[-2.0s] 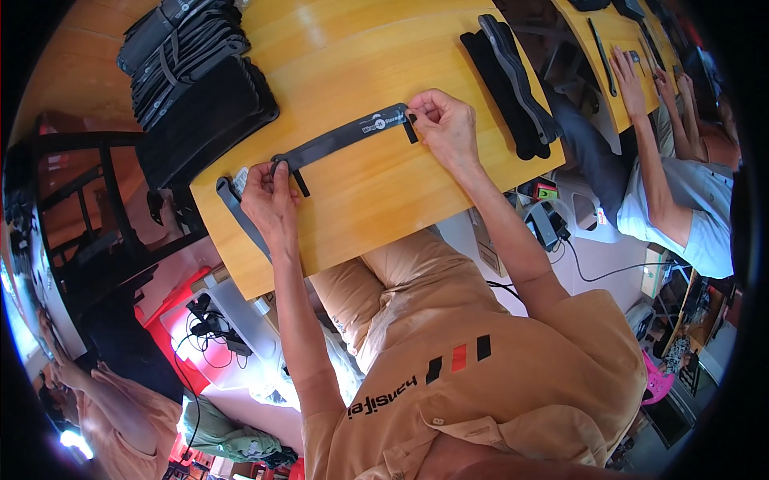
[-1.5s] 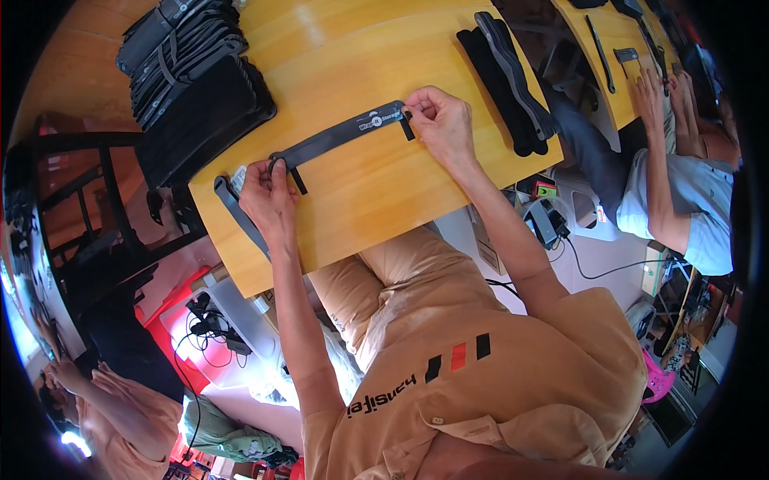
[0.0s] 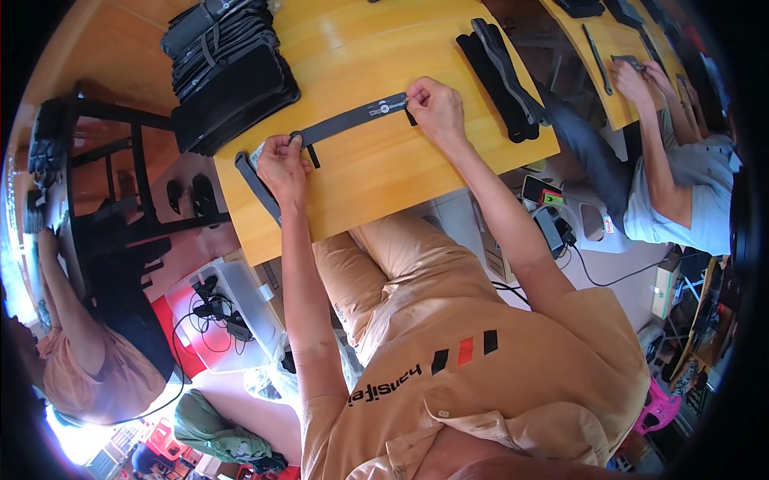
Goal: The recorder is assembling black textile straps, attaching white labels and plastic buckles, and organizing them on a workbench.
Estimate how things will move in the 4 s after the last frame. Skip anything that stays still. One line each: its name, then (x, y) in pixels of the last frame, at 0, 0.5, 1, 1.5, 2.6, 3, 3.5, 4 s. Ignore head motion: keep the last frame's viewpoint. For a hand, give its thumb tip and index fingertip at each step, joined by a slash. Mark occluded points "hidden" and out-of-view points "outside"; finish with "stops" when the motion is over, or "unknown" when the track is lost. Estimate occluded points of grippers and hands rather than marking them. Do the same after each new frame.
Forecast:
left hand: (296, 137)/(293, 142) (289, 139)/(283, 138) (358, 146)/(333, 120) (338, 147)/(312, 123) outside/(127, 475) outside/(152, 474) outside (226, 431)/(194, 396)
right hand: (412, 99)/(412, 96) (414, 98)/(413, 96) (386, 133)/(386, 105) (388, 137)/(386, 107) unknown

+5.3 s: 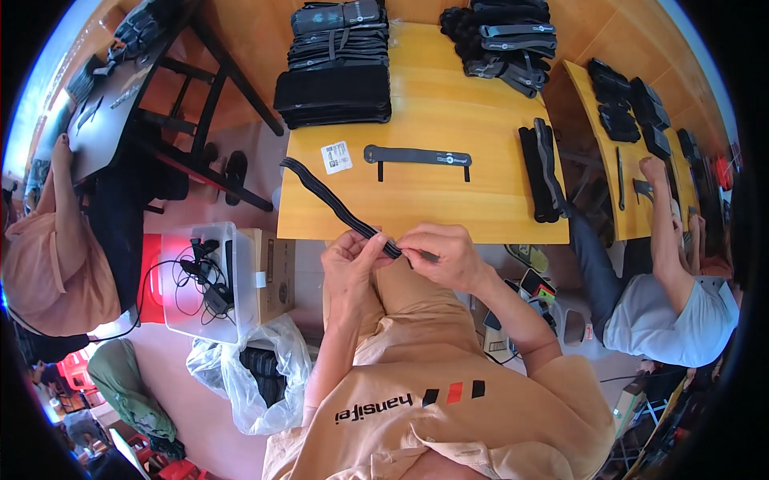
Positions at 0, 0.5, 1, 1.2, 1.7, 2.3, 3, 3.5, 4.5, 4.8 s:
bundle of gray straps: (338, 208) (335, 211) (328, 205) (338, 203) (336, 203) (335, 209) (352, 216) (363, 221) (319, 291) (225, 286)
gray logo strap: hidden hidden hidden hidden hidden hidden hidden hidden (445, 226) (535, 204)
left hand: (379, 235)/(378, 231) (377, 235)/(377, 228) (386, 244)/(377, 231) (391, 247)/(384, 233) (390, 244)/(383, 229) (386, 251)/(382, 232) (386, 255)/(382, 256) (372, 270)/(371, 281) (265, 312)/(270, 316) (181, 318)/(191, 325)
right hand: (410, 251)/(403, 245) (404, 245)/(401, 238) (401, 248)/(400, 243) (403, 246)/(403, 244) (408, 250)/(402, 243) (403, 254)/(399, 249) (402, 256)/(397, 250) (385, 264)/(381, 261) (495, 194)/(498, 204) (547, 182)/(555, 196)

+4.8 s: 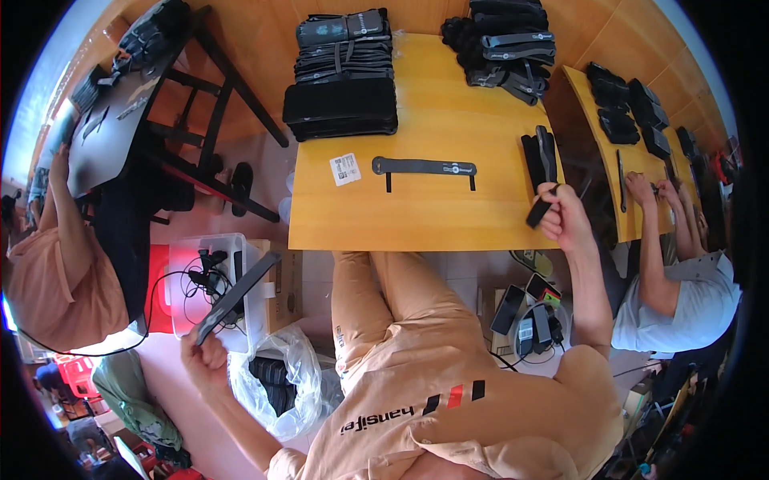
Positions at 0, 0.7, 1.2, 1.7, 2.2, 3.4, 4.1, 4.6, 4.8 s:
bundle of gray straps: (238, 294) (324, 201) stops
gray logo strap: (540, 210) (565, 201) (572, 208) (580, 261) (489, 263) (429, 181) (424, 176) stops
left hand: (193, 325)/(203, 332) (323, 248)/(339, 262) (518, 226)/(556, 174) (528, 225)/(561, 183) (505, 242)/(514, 240) (379, 181)/(376, 184) (378, 178)/(372, 179) stops
right hand: (551, 189)/(559, 202) (580, 202)/(583, 198) (581, 221)/(584, 216) (592, 258)/(599, 249) (521, 260)/(518, 248) (476, 184)/(475, 183) stops

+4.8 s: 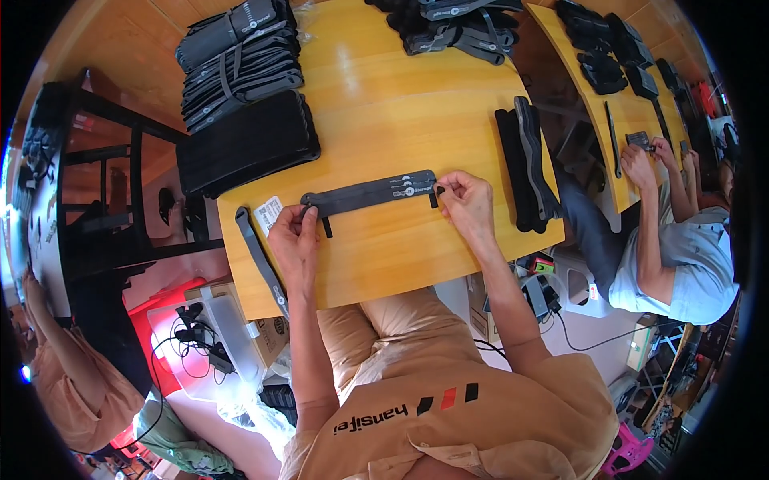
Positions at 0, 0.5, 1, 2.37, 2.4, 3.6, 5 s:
bundle of gray straps: (261, 260) (261, 260) (261, 260) (261, 260) (261, 260) (256, 243) (292, 280)
left hand: (313, 210)/(311, 212) (313, 209)/(308, 212) (311, 207)/(306, 212) (303, 207)/(292, 200) (300, 207)/(288, 198) (267, 281)/(254, 263) (343, 319)/(341, 309)
right hand: (440, 188)/(437, 189) (440, 185)/(438, 187) (440, 186)/(439, 187) (444, 181)/(444, 178) (446, 182)/(445, 178) (404, 232)/(404, 197) (374, 330)/(368, 325)

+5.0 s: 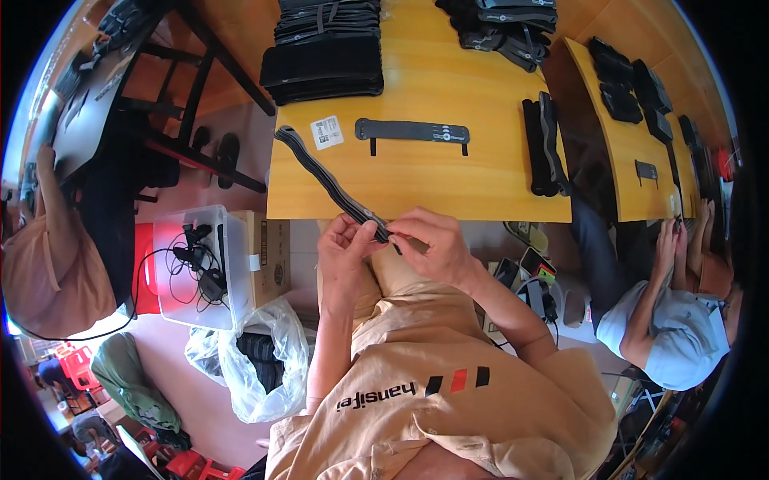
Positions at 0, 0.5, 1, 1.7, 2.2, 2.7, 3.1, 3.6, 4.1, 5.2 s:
bundle of gray straps: (329, 182) (332, 178) (327, 182) (338, 185) (340, 183) (337, 183) (344, 184) (340, 186) (346, 193) (326, 301)
left hand: (370, 220)/(369, 215) (379, 228)/(372, 219) (384, 227)/(375, 219) (391, 234)/(384, 223) (391, 233)/(382, 223) (395, 235)/(381, 226) (391, 232)/(383, 218) (384, 233)/(381, 214) (371, 236)/(380, 222) (290, 308)/(278, 332)
right hand: (396, 237)/(394, 226) (397, 240)/(391, 228) (401, 233)/(394, 223) (413, 216)/(405, 207) (405, 245)/(400, 226) (405, 239)/(400, 226) (405, 233)/(406, 229) (400, 234)/(400, 231) (388, 239)/(391, 235) (446, 239)/(457, 248)

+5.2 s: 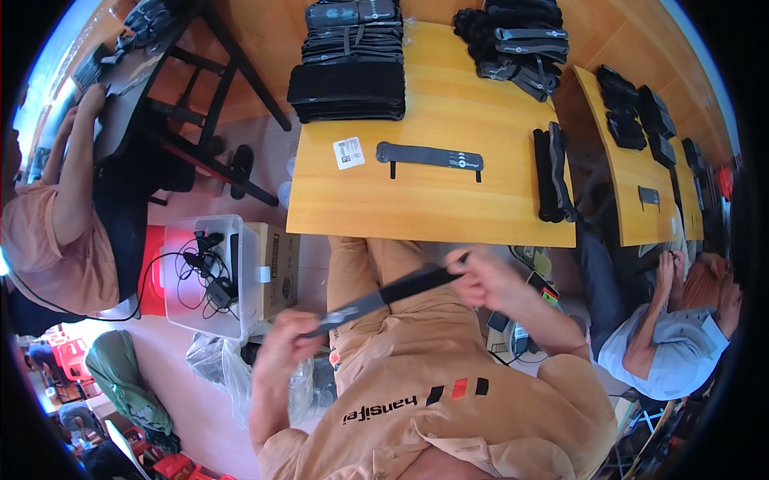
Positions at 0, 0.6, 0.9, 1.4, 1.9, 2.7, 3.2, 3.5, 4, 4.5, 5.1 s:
bundle of gray straps: (345, 314) (240, 223) (325, 193) (325, 182) stops
gray logo strap: (421, 281) (439, 308) (457, 273) (442, 265) (429, 203) (427, 169) stops
left hand: (308, 319)/(294, 342) (224, 275)/(239, 296) (327, 231)/(351, 240) (448, 256)/(443, 234) (384, 207)/(382, 209) (378, 163)/(371, 161) stops
right hand: (459, 260)/(469, 269) (500, 278)/(501, 283) (492, 270)/(494, 266) (459, 261)/(453, 251) (487, 203)/(484, 197) (481, 176)/(478, 172) (480, 180)/(482, 172) stops

